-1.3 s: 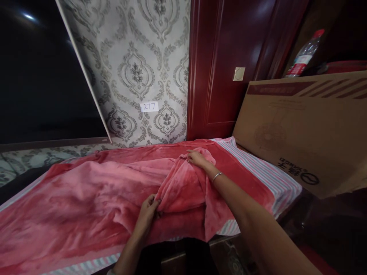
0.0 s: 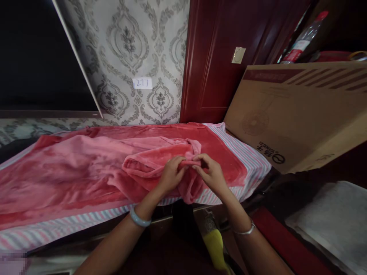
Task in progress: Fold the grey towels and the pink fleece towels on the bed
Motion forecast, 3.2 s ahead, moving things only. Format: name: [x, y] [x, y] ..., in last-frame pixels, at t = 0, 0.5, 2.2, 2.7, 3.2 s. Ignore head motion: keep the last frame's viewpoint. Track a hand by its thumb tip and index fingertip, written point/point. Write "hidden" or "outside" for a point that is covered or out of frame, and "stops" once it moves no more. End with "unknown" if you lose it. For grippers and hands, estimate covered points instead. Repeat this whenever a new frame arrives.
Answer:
pink fleece towel: [123, 164] [121, 166] [150, 166] [142, 160] [136, 152]
left hand: [185, 166]/[188, 161] [185, 170]/[186, 164] [191, 103]/[191, 93] [169, 183]/[172, 168] [139, 147]/[143, 145]
right hand: [194, 165]/[192, 161] [200, 161]/[198, 159] [281, 116]/[290, 115] [272, 127]/[279, 125] [273, 125]/[280, 123]

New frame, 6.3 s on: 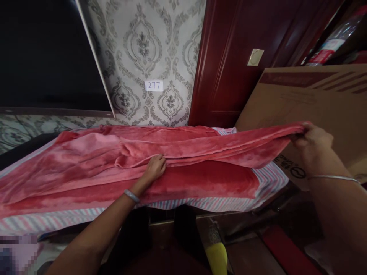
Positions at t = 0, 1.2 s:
left hand: [163, 163]/[165, 165] [115, 131]/[117, 132]

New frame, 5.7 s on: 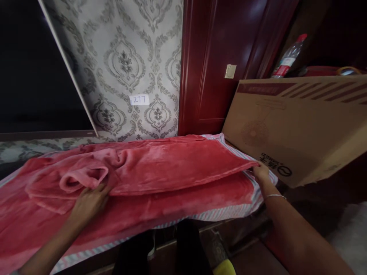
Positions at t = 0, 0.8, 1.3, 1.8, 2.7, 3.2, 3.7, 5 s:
pink fleece towel: [138, 168] [142, 175] [148, 166] [143, 171] [145, 169] [146, 168] [147, 172] [151, 173]
left hand: [103, 192]/[114, 188] [106, 203]/[112, 198] [157, 191]/[160, 186] [180, 178]/[180, 169] [182, 184]/[187, 176] [184, 184]/[188, 177] [183, 183]/[186, 177] [189, 157]/[188, 152]

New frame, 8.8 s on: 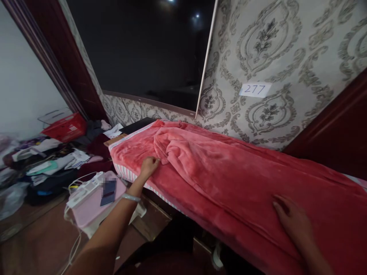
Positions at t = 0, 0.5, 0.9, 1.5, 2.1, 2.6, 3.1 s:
pink fleece towel: [247, 180] [249, 185] [237, 177] [235, 179] [221, 171] [225, 174] [223, 177]
left hand: [158, 159]/[158, 163] [166, 147]/[165, 151] [148, 133]/[144, 134] unknown
right hand: [276, 201]/[273, 196] [274, 202]/[271, 196] [274, 203]/[272, 198] [271, 198]/[269, 195] [198, 178]/[192, 175] [195, 186]/[192, 177] [197, 193]/[185, 182]

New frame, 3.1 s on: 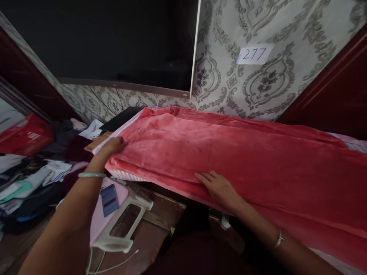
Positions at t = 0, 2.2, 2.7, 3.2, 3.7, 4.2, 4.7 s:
pink fleece towel: [235, 160] hidden [204, 137] [227, 155] [220, 150] [227, 153] [223, 149]

